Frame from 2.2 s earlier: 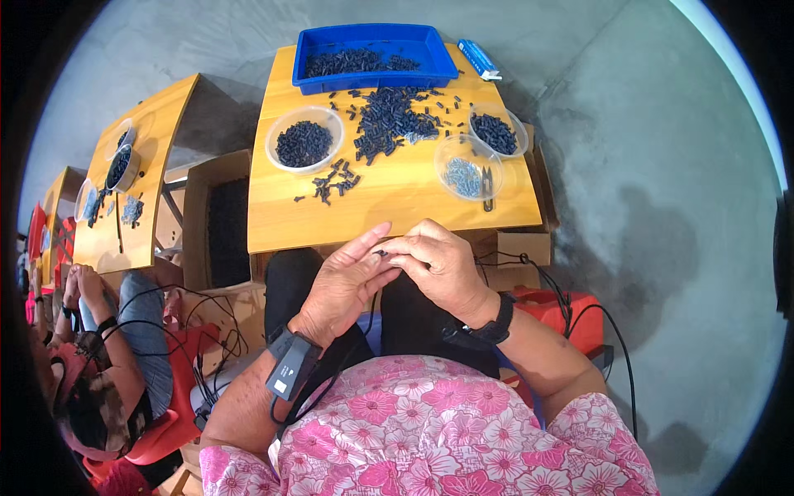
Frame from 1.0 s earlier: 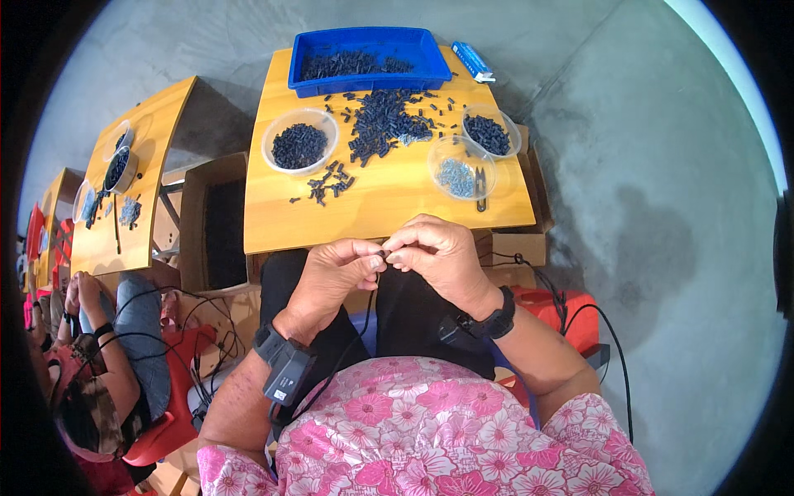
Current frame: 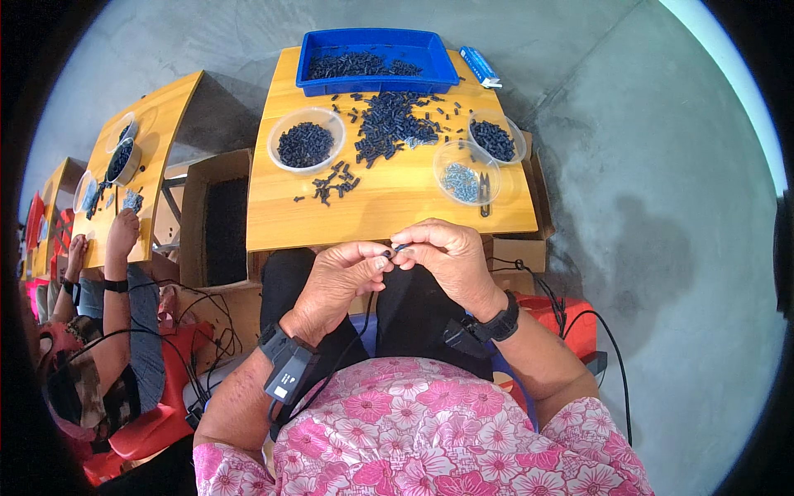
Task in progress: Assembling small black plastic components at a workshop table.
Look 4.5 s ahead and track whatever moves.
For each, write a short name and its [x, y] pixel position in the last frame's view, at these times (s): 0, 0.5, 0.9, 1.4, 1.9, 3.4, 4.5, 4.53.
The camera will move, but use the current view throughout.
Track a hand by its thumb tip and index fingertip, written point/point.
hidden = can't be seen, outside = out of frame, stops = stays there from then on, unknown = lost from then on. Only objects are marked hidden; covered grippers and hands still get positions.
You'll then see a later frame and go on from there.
small black plastic sleeve: [387, 253] [390, 256] [393, 256] [375, 253] [369, 237] [363, 243] stops
left hand: [380, 261]/[387, 255] [383, 265]/[390, 256] [385, 263]/[394, 255] [370, 259]/[378, 253] [366, 245]/[372, 241] [359, 247]/[363, 244] stops
right hand: [407, 252]/[398, 242] [404, 257]/[395, 246] [406, 256]/[399, 245] [449, 209]/[441, 213] [424, 208]/[422, 211] [452, 183]/[447, 182] [446, 179]/[445, 179] [446, 179]/[445, 179]

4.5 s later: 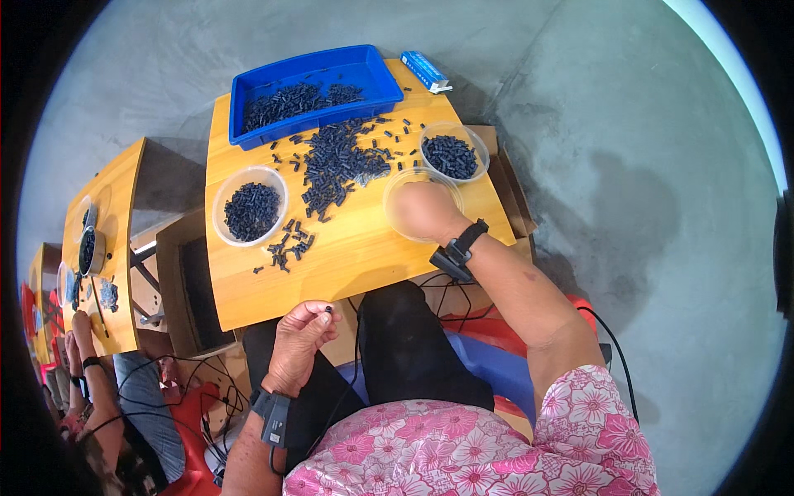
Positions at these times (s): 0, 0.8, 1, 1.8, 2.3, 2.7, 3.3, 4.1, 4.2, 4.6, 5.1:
small black plastic sleeve: [329, 309] [330, 307] [334, 308] [331, 305] [318, 322] [325, 321] [322, 321] [327, 324] stops
tiny metal spring: hidden hidden hidden [379, 240] [332, 322] [339, 329] [339, 335] [341, 339] [343, 337] [345, 337] [356, 336]
left hand: [325, 315]/[328, 311] [326, 314]/[330, 308] [330, 315]/[334, 307] [326, 315]/[331, 307] [313, 333]/[319, 321] [323, 332]/[326, 321] [322, 333]/[323, 323] [328, 334]/[330, 325] stops
right hand: [407, 210]/[407, 209] [408, 206]/[408, 204] [411, 203]/[412, 201] [385, 240]/[384, 241] [340, 321]/[338, 321] [350, 328]/[349, 325] [347, 337]/[343, 330] [349, 339]/[346, 334] [350, 340]/[348, 334] [349, 340]/[347, 335] [357, 340]/[352, 337]

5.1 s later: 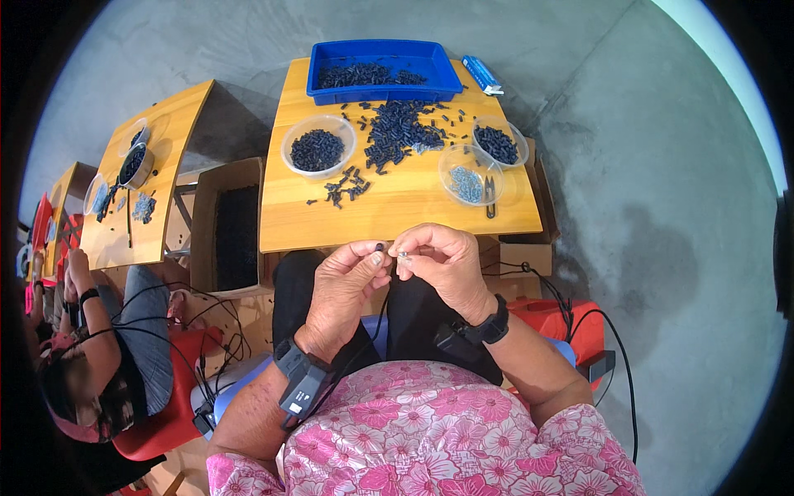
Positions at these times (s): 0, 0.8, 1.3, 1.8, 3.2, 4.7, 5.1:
small black plastic sleeve: [380, 247] [391, 261] [390, 264] hidden [384, 255] [345, 249] [348, 253]
left hand: [376, 255]/[382, 248] [391, 270]/[393, 260] [388, 270]/[392, 265] [387, 270]/[391, 266] [376, 260]/[387, 254] [344, 254]/[348, 251] [348, 259]/[352, 256]
right hand: [403, 259]/[400, 253] [411, 257]/[404, 253] [409, 262]/[392, 257] [405, 263]/[388, 257] [394, 257]/[388, 248] [373, 193]/[364, 189] [355, 210]/[350, 207]

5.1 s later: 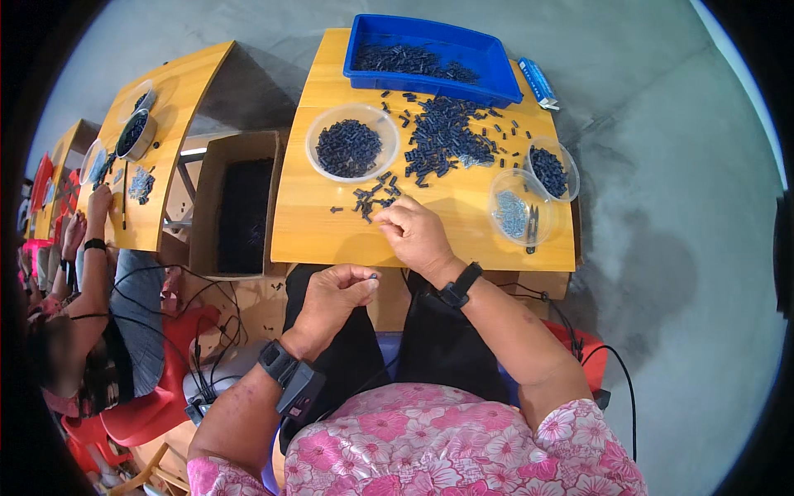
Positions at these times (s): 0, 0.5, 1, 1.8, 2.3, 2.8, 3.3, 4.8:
right hand: [386, 224]/[381, 220] [380, 221]/[378, 218] [392, 209]/[383, 202] [384, 206]/[375, 204] [386, 201]/[376, 196] [418, 197]/[413, 187] [415, 207]/[411, 192] [391, 184]/[386, 182]

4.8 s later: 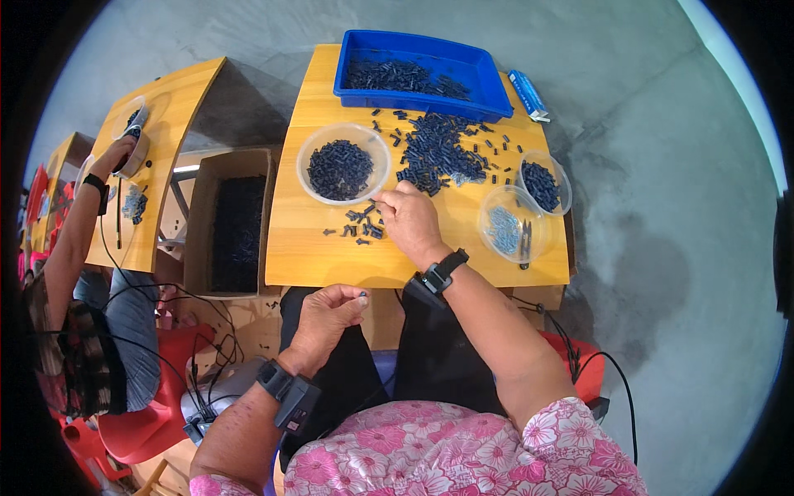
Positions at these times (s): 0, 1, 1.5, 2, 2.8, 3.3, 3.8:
small black plastic sleeve: [363, 294] [366, 291] [391, 294] [416, 336] [408, 336] [418, 343] [419, 342]
small black plastic plunger: hidden hidden [399, 289] [425, 344] [421, 354] [430, 340] [429, 340]
left hand: [364, 300]/[366, 297] [366, 298]/[370, 295] [386, 302]/[394, 297] [408, 337]/[420, 333] [409, 344]/[415, 339] [416, 350]/[421, 335] [419, 352]/[424, 337]
right hand: [383, 204]/[378, 202] [390, 203]/[390, 201] [404, 296]/[399, 295] [431, 346]/[433, 342] [432, 352]/[430, 347] [440, 341]/[433, 334] [439, 338]/[435, 332]

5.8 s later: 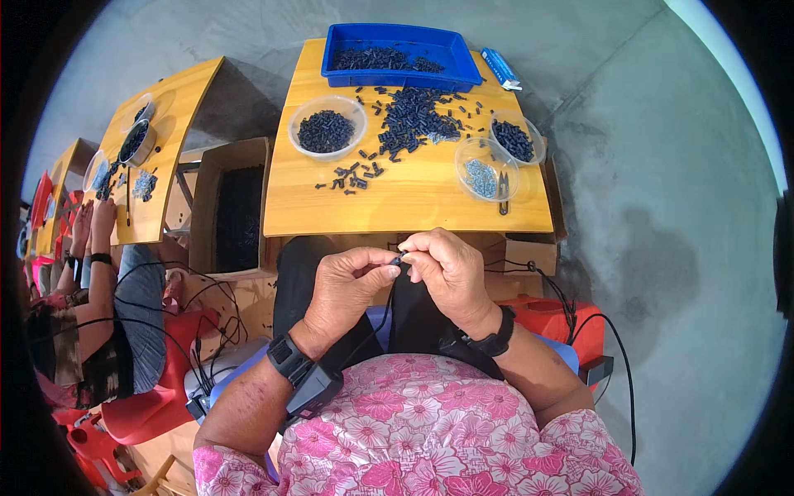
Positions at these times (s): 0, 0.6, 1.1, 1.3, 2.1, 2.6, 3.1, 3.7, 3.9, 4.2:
small black plastic sleeve: [396, 260] [396, 262] [394, 266] [396, 267] hidden hidden [387, 265] [382, 271] [379, 265] hidden
left hand: [394, 272]/[399, 261] [397, 272]/[402, 264] [394, 276]/[401, 270] [396, 277]/[402, 271] [394, 275]/[395, 270] [386, 274]/[388, 265] [386, 274]/[389, 258] [405, 291]/[395, 253] [401, 279]/[392, 253] [372, 264]/[380, 249]
right hand: [412, 253]/[408, 246] [411, 256]/[407, 252] [411, 260]/[406, 255] [409, 261]/[406, 257] [402, 269]/[401, 264] [394, 260]/[383, 266] [393, 269]/[381, 269] [382, 286]/[380, 263] [381, 278]/[379, 259] [376, 283]/[379, 260]

